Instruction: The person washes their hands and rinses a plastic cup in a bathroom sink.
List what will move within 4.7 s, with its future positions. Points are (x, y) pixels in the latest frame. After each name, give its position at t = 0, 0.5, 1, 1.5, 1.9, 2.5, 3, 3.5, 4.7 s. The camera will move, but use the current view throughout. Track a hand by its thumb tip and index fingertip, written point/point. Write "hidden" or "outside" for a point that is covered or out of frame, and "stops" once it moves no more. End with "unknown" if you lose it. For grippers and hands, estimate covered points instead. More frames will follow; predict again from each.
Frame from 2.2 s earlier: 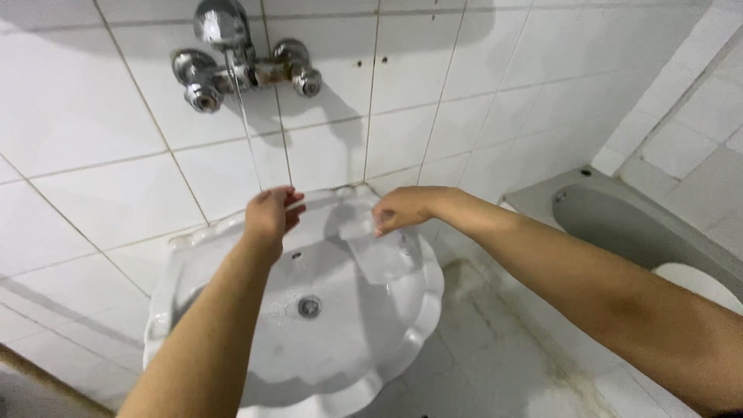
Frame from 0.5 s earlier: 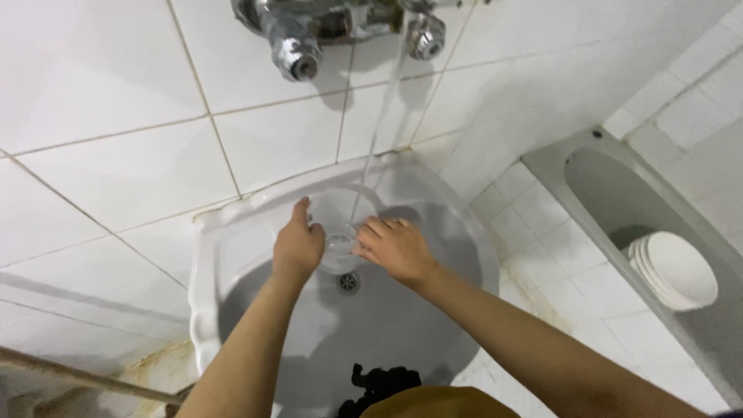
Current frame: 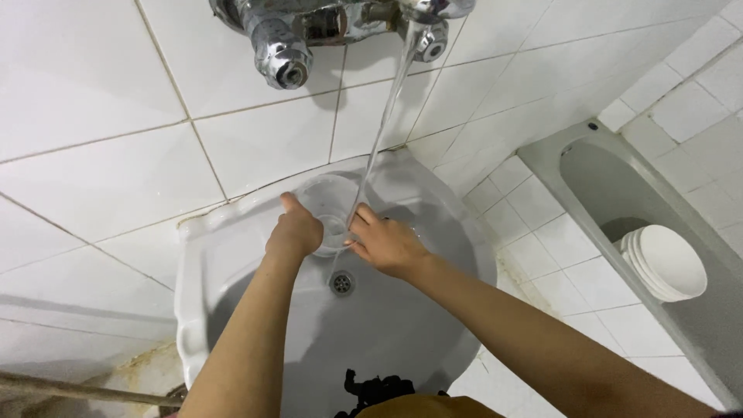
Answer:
left hand: (308, 225)/(282, 200) (307, 225)/(281, 197) (303, 225)/(282, 194) (310, 238)/(289, 200) (307, 238)/(289, 200) (307, 239)/(289, 201) (309, 238)/(291, 204) (310, 240)/(292, 203) (313, 246)/(287, 214)
right hand: (348, 246)/(357, 230) (341, 251)/(349, 230) (341, 249)/(347, 232) (346, 258)/(351, 239) (347, 253)/(350, 242) (348, 262)/(351, 250) (349, 263)/(350, 247) (345, 261)/(350, 250) (352, 257)/(350, 246)

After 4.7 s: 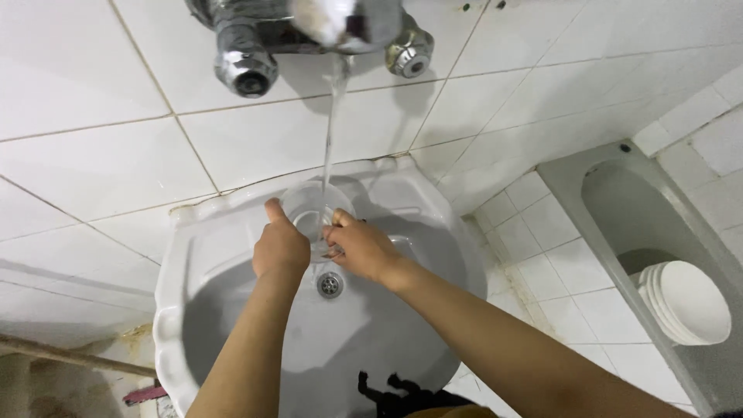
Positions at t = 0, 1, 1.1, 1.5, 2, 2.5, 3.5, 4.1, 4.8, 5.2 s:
clear plastic cup: (315, 221) (330, 262) (327, 269) (330, 291) (326, 294) (330, 298) (329, 301) (327, 305) (329, 293) (329, 293)
left hand: (295, 239)/(273, 205) (302, 277)/(282, 254) (305, 287)/(284, 265) (309, 308)/(287, 290) (313, 318)/(282, 292) (315, 320)/(290, 292) (313, 323)/(286, 297) (309, 324)/(285, 293) (279, 397)/(283, 384) (273, 394)/(287, 378)
right hand: (333, 255)/(332, 244) (348, 278)/(368, 236) (350, 277)/(361, 246) (355, 291)/(356, 263) (351, 292)/(349, 267) (355, 296)/(350, 269) (353, 296)/(348, 271) (351, 303)/(352, 276) (391, 352)/(389, 343) (385, 365)/(383, 356)

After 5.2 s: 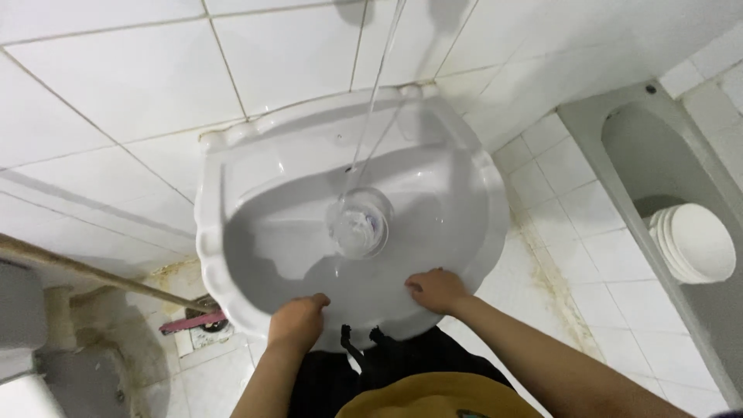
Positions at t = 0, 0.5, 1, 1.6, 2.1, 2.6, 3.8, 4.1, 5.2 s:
clear plastic cup: (358, 228) (358, 228) (358, 228) (358, 228) (358, 228) (358, 228) (358, 228) (359, 228) (467, 312)
left hand: (315, 313)/(325, 302) (311, 321)/(321, 312) (316, 323)/(323, 310) (358, 338)/(337, 321) (366, 346)/(350, 319) (373, 329)/(347, 311) (331, 314)/(326, 316) (333, 315)/(326, 320) (435, 309)/(426, 313)
right hand: (412, 293)/(410, 287) (409, 299)/(406, 297) (417, 304)/(413, 304) (440, 325)/(419, 297) (446, 322)/(420, 292) (440, 316)/(421, 291) (402, 251)/(400, 252) (375, 236)/(386, 225) (506, 335)/(494, 292)

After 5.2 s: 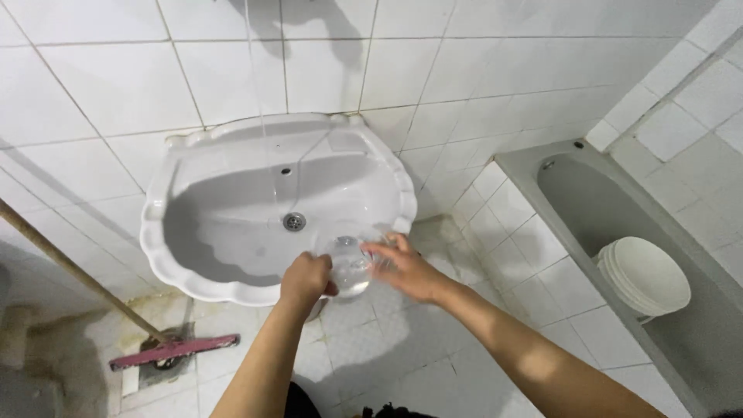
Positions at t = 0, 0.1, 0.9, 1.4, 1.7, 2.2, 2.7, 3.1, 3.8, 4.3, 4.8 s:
clear plastic cup: (346, 257) (356, 285) (398, 156) (454, 252) (471, 279) (424, 163) (450, 212) (425, 261) (363, 242) (281, 163) (273, 190)
left hand: (327, 266)/(324, 276) (335, 308)/(328, 290) (251, 298)/(261, 300) (250, 330)/(260, 331) (257, 326)/(264, 331) (252, 327)/(259, 333) (289, 308)/(292, 317) (301, 322)/(303, 332) (282, 294)/(288, 303) (245, 169)/(248, 195) (258, 198)/(257, 196)
right hand: (371, 267)/(370, 239) (377, 325)/(375, 284) (380, 133)/(343, 95) (436, 224)/(417, 197) (443, 243)/(420, 224) (401, 137)/(379, 114) (434, 195)/(420, 175) (420, 248)/(411, 231) (357, 229)/(352, 214) (292, 171)/(291, 165) (275, 210)/(270, 183)

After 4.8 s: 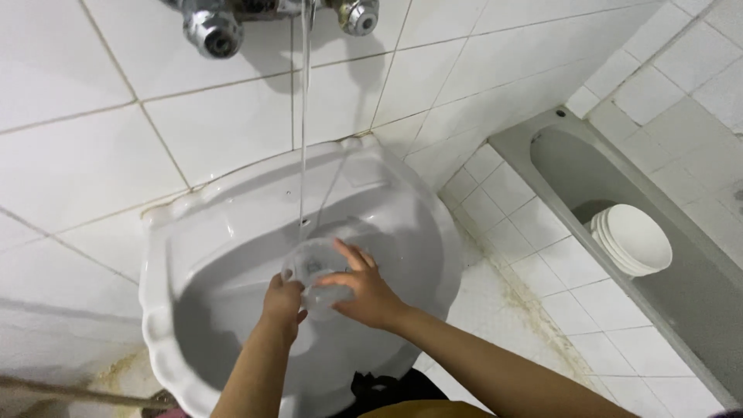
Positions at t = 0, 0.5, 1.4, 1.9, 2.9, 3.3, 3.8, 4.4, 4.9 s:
clear plastic cup: (318, 276) (316, 271) (312, 279) (300, 268) stops
left hand: (299, 286)/(289, 274) (297, 278)/(297, 256) (298, 296)/(276, 292) (309, 293)/(264, 261) (299, 313)/(281, 270) stops
right hand: (335, 310)/(321, 278) (333, 275)/(332, 269) (330, 269)/(340, 262) (322, 278)/(326, 244) (337, 309)/(320, 262) (333, 308)/(323, 259) (330, 307)/(320, 255) (336, 310)/(320, 260) (335, 311)/(320, 260)

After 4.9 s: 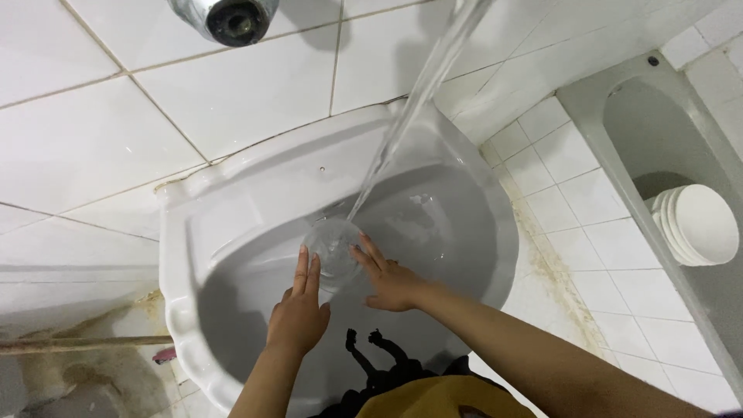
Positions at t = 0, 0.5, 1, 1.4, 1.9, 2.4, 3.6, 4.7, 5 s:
left hand: (324, 308)/(311, 257) (323, 308)/(312, 258) (321, 310)/(312, 258) (322, 309)/(312, 259) (322, 309)/(311, 257) (321, 308)/(312, 257) (322, 309)/(311, 258) (308, 307)/(311, 255) (311, 302)/(311, 254)
right hand: (367, 304)/(355, 245) (367, 306)/(355, 246) (368, 306)/(356, 248) (368, 307)/(355, 247) (367, 304)/(354, 246) (367, 305)/(355, 246) (370, 304)/(355, 247) (399, 284)/(353, 255) (391, 291)/(352, 253)

